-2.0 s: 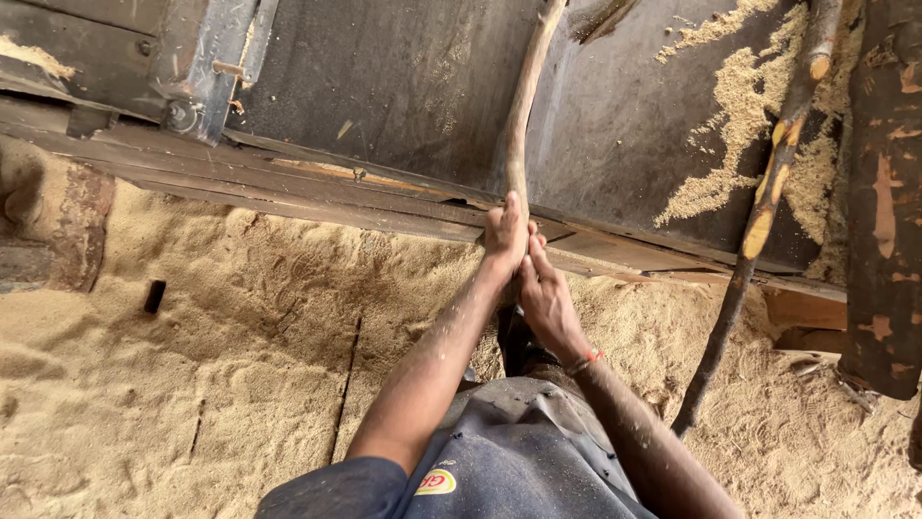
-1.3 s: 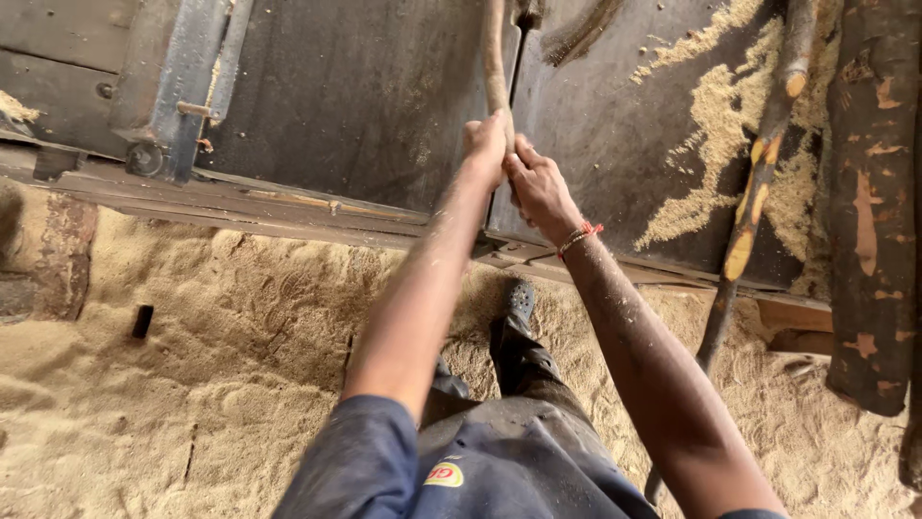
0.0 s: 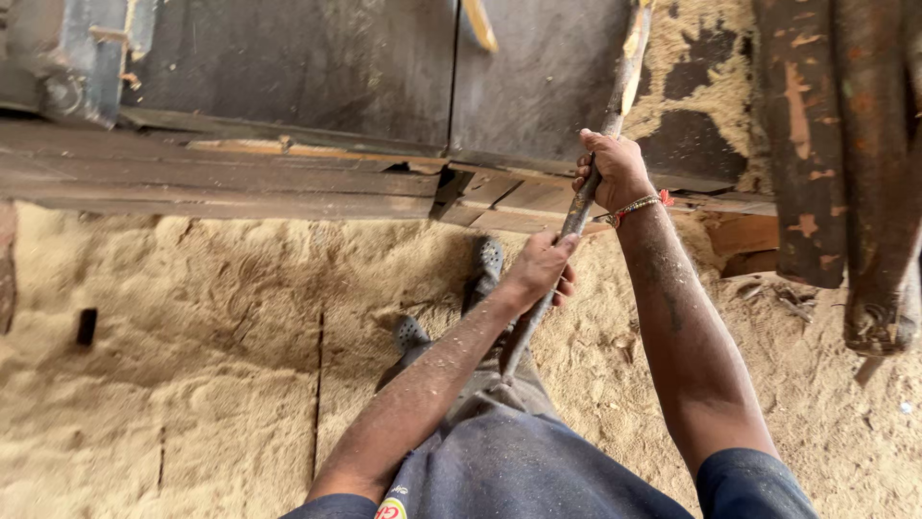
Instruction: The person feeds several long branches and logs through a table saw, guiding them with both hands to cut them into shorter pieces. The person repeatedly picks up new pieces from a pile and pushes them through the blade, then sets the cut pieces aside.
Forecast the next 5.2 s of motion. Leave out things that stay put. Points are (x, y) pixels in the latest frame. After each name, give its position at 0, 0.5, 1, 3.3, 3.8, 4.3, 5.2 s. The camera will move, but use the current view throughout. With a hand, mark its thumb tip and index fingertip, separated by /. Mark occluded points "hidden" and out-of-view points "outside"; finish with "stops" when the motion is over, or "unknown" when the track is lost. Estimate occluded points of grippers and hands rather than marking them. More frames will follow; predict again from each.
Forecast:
long thin branch with yellow cut knots: (622, 94) (588, 84) (560, 88) (558, 142) (557, 144) (567, 140) (460, 293)
left hand: (572, 235)/(576, 251) (513, 252)/(513, 270) (464, 274)/(466, 291) unknown
right hand: (584, 130)/(591, 139) (537, 150)/(542, 158) (495, 174)/(505, 181) (492, 208)/(499, 217) (487, 209)/(493, 218) (493, 215)/(501, 225) (513, 325)/(482, 339)

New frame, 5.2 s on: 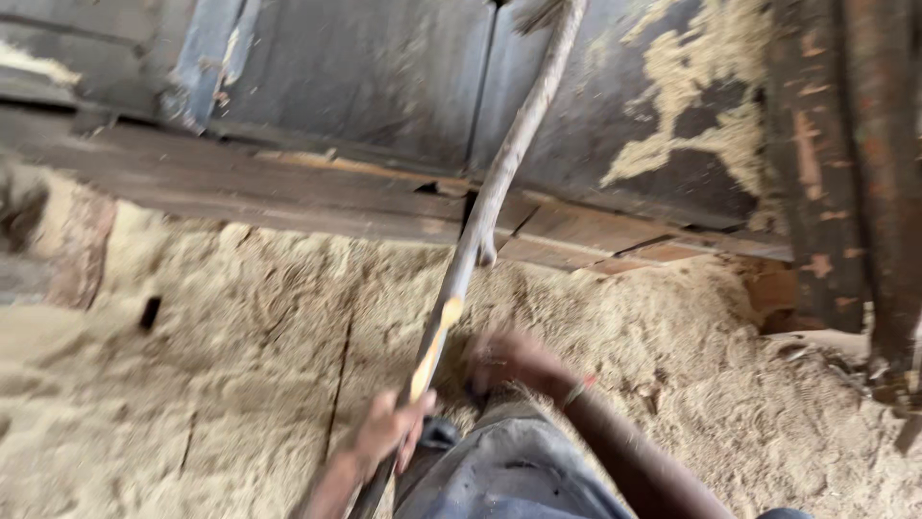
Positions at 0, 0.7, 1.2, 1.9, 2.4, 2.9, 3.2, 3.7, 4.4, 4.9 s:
long thin branch with yellow cut knots: (458, 288) (405, 336) (422, 283) (428, 170) (445, 195) (470, 202) (485, 157) (522, 80) (468, 107) (467, 90)
left hand: (430, 400)/(417, 423) outside (425, 475)/(424, 460) (433, 270)/(429, 271) (470, 238)/(471, 250) (493, 246)/(494, 272) (511, 201)/(511, 233) (547, 105)/(534, 143) (401, 295)/(415, 313) (405, 287)/(406, 317)
right hand: (514, 335)/(486, 350) (396, 361)/(433, 327) (434, 251)/(468, 231) (444, 90)/(469, 90) (443, 370)/(422, 383) (474, 390)/(448, 407) (494, 338)/(471, 361) (539, 218)/(515, 240) (425, 244)/(460, 229) (427, 218)/(460, 200)

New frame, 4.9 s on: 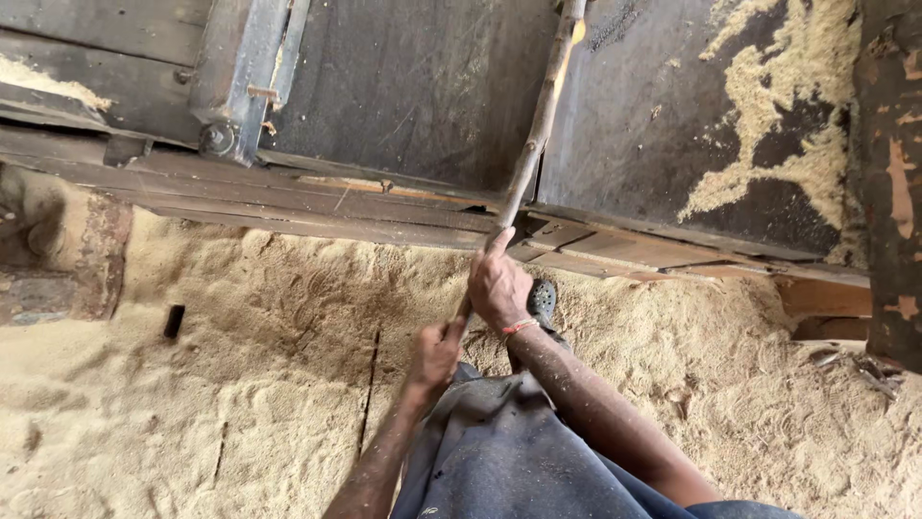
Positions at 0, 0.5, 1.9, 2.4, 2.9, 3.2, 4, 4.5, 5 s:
long thin branch with yellow cut knots: (543, 123) (547, 79) outside outside hidden hidden hidden hidden hidden
medium reddish-brown branch: hidden hidden outside outside (710, 300) (642, 328) (516, 322) (517, 264) (517, 253)
left hand: (459, 318)/(459, 346) (489, 217)/(482, 235) (461, 205)/(456, 198) (585, 283)/(580, 262) (718, 420)/(695, 405) (677, 436)/(653, 403) (533, 425)/(531, 413) (530, 342)/(530, 333) (553, 222)/(546, 224)
right hand: (481, 246)/(514, 225) (504, 148)/(541, 127) outside outside outside outside outside outside/(457, 492) (459, 433)/(473, 411)

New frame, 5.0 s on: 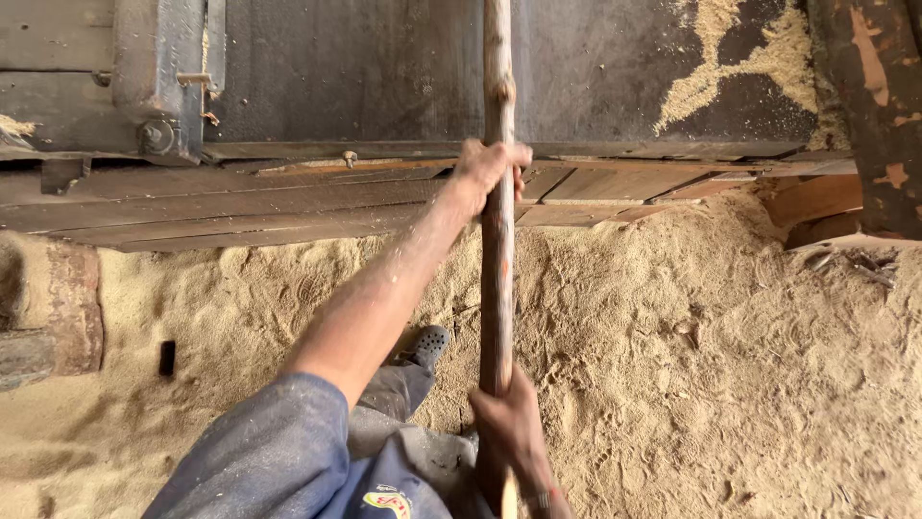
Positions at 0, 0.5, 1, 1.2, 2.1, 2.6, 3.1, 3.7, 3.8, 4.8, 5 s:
medium reddish-brown branch: (498, 202) (473, 117) (545, 137) (571, 125) (556, 41) (554, 109) (515, 50) (510, 5) outside outside outside
left hand: (529, 162)/(522, 167) (517, 186)/(511, 205) (573, 212)/(568, 220) (598, 227)/(588, 235) (570, 160)/(560, 168) (589, 263)/(587, 272) (497, 210)/(515, 194) (454, 159)/(510, 145) (451, 152)/(507, 142) (484, 103)/(483, 107) (485, 127)/(474, 124)
right hand: (476, 397)/(487, 373) (481, 258)/(498, 256) (566, 360)/(576, 321) (563, 354)/(593, 307) (541, 251)/(559, 208) (586, 343)/(601, 279) (509, 242)/(539, 193) (492, 166)/(522, 148) (491, 152)/(519, 137) (767, 124)/(777, 112) outside

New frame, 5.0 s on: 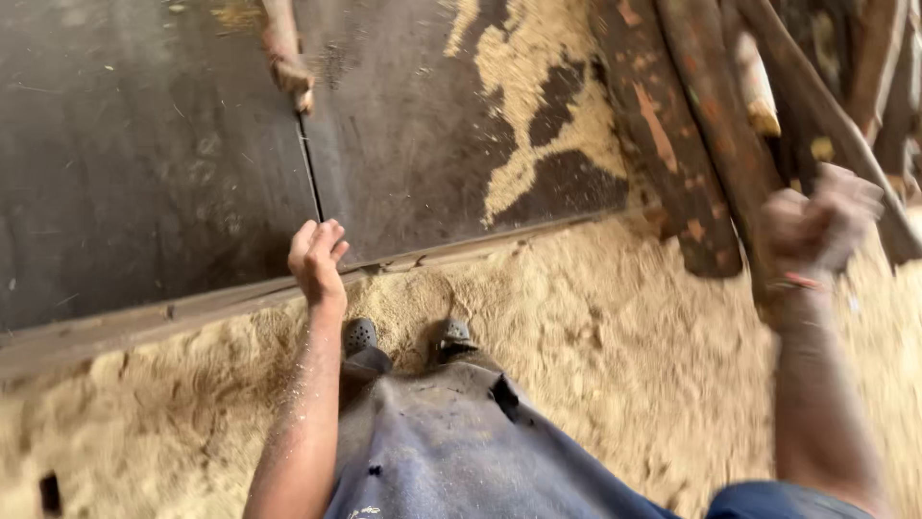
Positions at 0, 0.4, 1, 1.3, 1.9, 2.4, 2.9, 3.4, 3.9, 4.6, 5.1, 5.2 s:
slender tan branch with a side stub: (814, 101) outside (468, 188) (384, 244) (318, 270) (321, 207) (338, 172) (331, 123) (336, 112) (363, 82) (355, 13) (355, 13)
left hand: (327, 228)/(320, 219) (391, 300)/(370, 286) (475, 299)/(505, 297) (420, 293)/(441, 309) (347, 360)/(376, 383) (375, 275)/(374, 271) (385, 273)/(357, 244) (356, 219)/(348, 216) (373, 206)/(390, 230) (404, 203)/(414, 206) (412, 305)/(413, 297) (404, 320)/(403, 314)
right hand: (790, 186)/(798, 180) (799, 204)/(802, 209) (490, 328)/(499, 294) (435, 411)/(450, 357) (392, 451)/(378, 470) (405, 349)/(406, 342) (400, 325)/(400, 326) (360, 252)/(386, 246) (368, 214)/(377, 217) (400, 179)/(403, 186) (725, 232)/(748, 225) (720, 268)/(745, 268)

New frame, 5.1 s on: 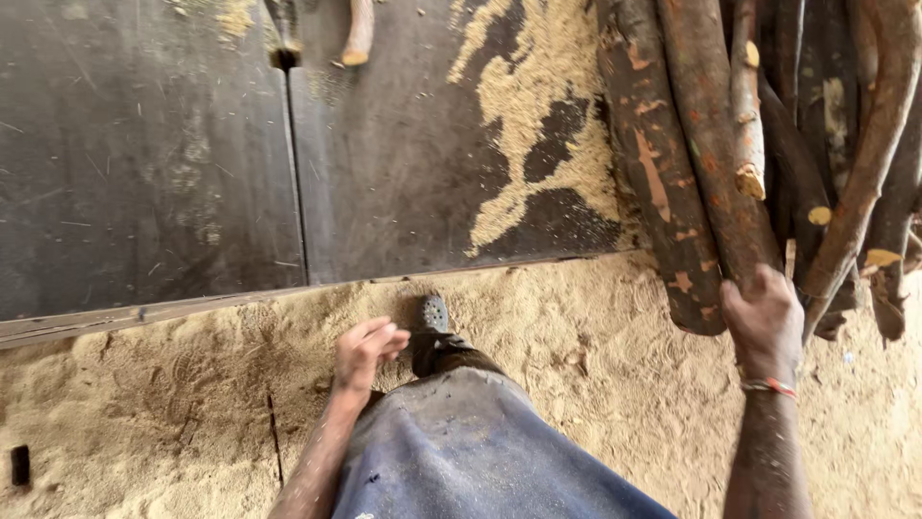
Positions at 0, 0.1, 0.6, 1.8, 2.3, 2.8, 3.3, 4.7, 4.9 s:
thick dark log with orange patches: (653, 166) (653, 166) (657, 179) (382, 202) (272, 302) (252, 235) (249, 201) (323, 258) (333, 276)
left hand: (390, 326)/(393, 316) (381, 339)/(382, 332) (400, 358)/(395, 344) (325, 324)/(379, 315) outside/(189, 512) (195, 486)/(224, 414) (197, 431)/(226, 376) (377, 409)/(383, 360) (392, 442)/(390, 370)
right hand: (714, 285)/(738, 280) (707, 319)/(733, 321) (731, 314)/(708, 298) (423, 385)/(431, 315) (212, 377)/(284, 323) (189, 284)/(282, 242) (199, 239)/(271, 211) (407, 436)/(423, 379) (417, 464)/(441, 400)

